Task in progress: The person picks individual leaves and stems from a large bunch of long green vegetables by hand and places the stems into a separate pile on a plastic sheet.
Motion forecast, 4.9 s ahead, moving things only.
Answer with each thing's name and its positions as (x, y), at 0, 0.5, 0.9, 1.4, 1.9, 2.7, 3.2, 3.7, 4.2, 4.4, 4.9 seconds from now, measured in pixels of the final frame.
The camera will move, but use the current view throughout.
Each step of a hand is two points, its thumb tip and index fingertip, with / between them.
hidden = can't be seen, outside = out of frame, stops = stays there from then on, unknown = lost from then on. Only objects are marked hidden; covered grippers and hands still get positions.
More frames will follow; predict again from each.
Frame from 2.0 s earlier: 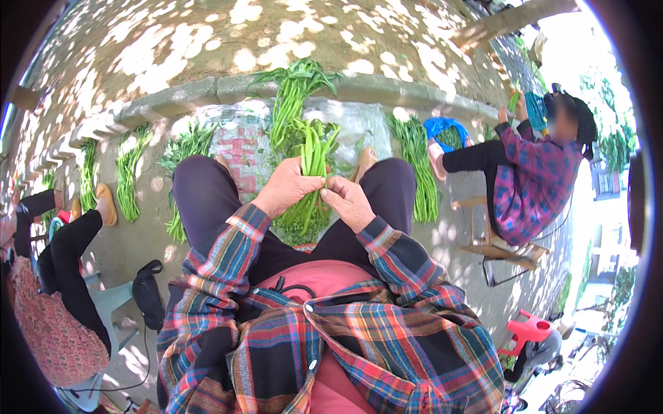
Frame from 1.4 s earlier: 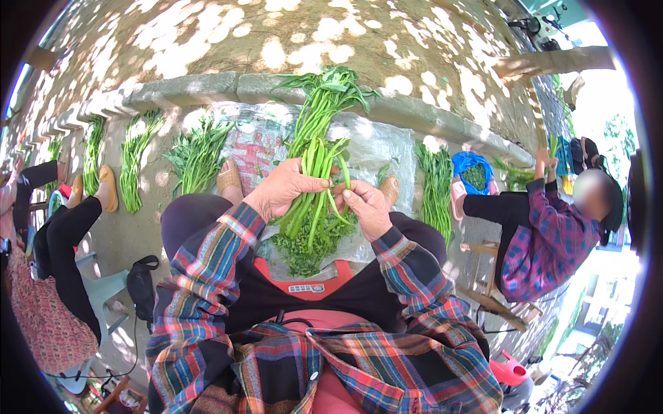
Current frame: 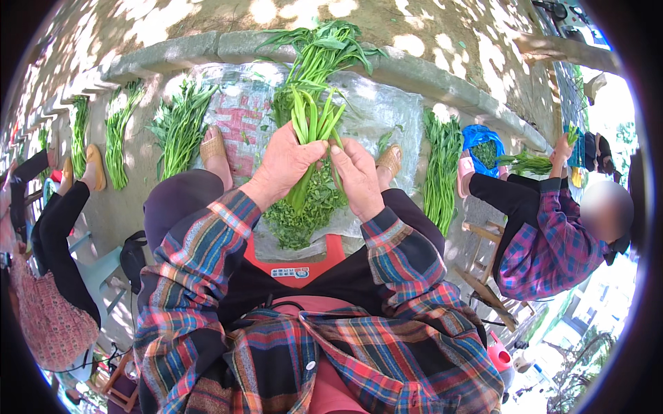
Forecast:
bunch of long green vegetable stems: (310, 140) (292, 154) (252, 149) (195, 101) (296, 131) (306, 138) (283, 128) (308, 136) stops
small bunch of green vegetable stems: (337, 160) (327, 148) (332, 129) (409, 120) (389, 126) (332, 134) (405, 130) (351, 131) (340, 137) stops
left hand: (326, 144)/(328, 132) (312, 145)/(314, 135) (267, 127)/(275, 112) (176, 75)/(188, 66) (303, 106)/(306, 100) (322, 120)/(322, 109) (285, 101)/(290, 96) (318, 116)/(321, 106) (320, 122)/(319, 107) stops
right hand: (334, 150)/(327, 153) (326, 151)/(322, 152) (339, 129)/(330, 140) (419, 121)/(408, 120) (394, 120)/(378, 121) (327, 143)/(322, 143) (410, 122)/(400, 124) (338, 138)/(332, 137) (322, 147)/(324, 138) stops

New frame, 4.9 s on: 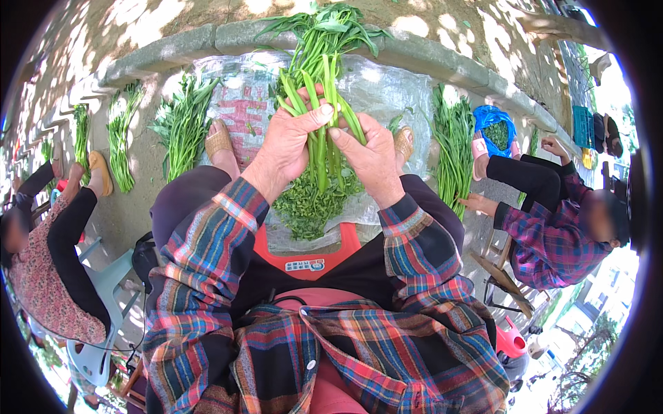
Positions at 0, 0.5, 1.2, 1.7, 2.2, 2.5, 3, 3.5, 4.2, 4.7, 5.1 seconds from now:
bunch of long green vegetable stems: (317, 124) (312, 126) (285, 114) (320, 125) (319, 126) (308, 121) (298, 118) (321, 117) (285, 122) (283, 123) (322, 129)
small bunch of green vegetable stems: (353, 124) (358, 122) (400, 118) (368, 121) (356, 128) (367, 125) (383, 124) (362, 123) (378, 128) (401, 126) (362, 132)
left hand: (327, 109)/(324, 89) (321, 103)/(322, 89) (290, 83)/(292, 74) (337, 110)/(331, 89) (339, 111)/(334, 96) (325, 100)/(327, 86) (325, 108)/(320, 89) (349, 114)/(337, 98) (297, 99)/(314, 92) (294, 100)/(298, 84) (346, 120)/(348, 107)
right hand: (332, 133)/(334, 126) (346, 123)/(341, 124) (405, 109)/(391, 110) (359, 118)/(352, 120) (342, 132)/(339, 125) (362, 120)/(354, 122) (382, 114)/(372, 117) (360, 117)/(347, 114) (364, 122)/(364, 117) (395, 117)/(392, 109) (355, 125)/(344, 113)

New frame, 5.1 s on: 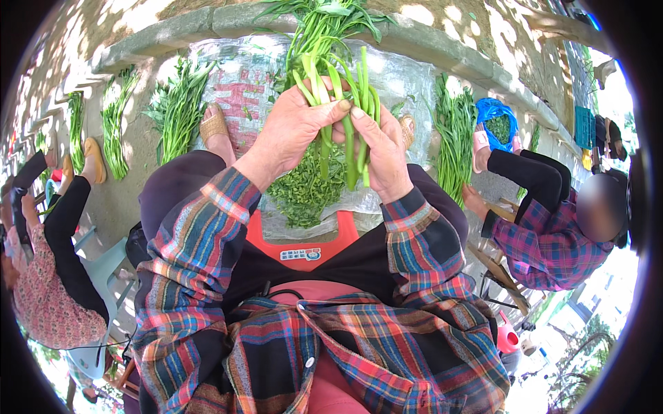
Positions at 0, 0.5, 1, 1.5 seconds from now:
bunch of long green vegetable stems: (322, 112) (312, 114) (269, 106) (326, 114)
small bunch of green vegetable stems: (365, 116) (357, 114) (405, 113) (370, 118)
left hand: (348, 103)/(350, 90) (339, 101)/(344, 92) (266, 62)/(293, 69) (329, 76)/(344, 83)
right hand: (358, 109)/(345, 96) (335, 126)/(346, 99) (401, 101)/(397, 98) (358, 113)/(355, 104)

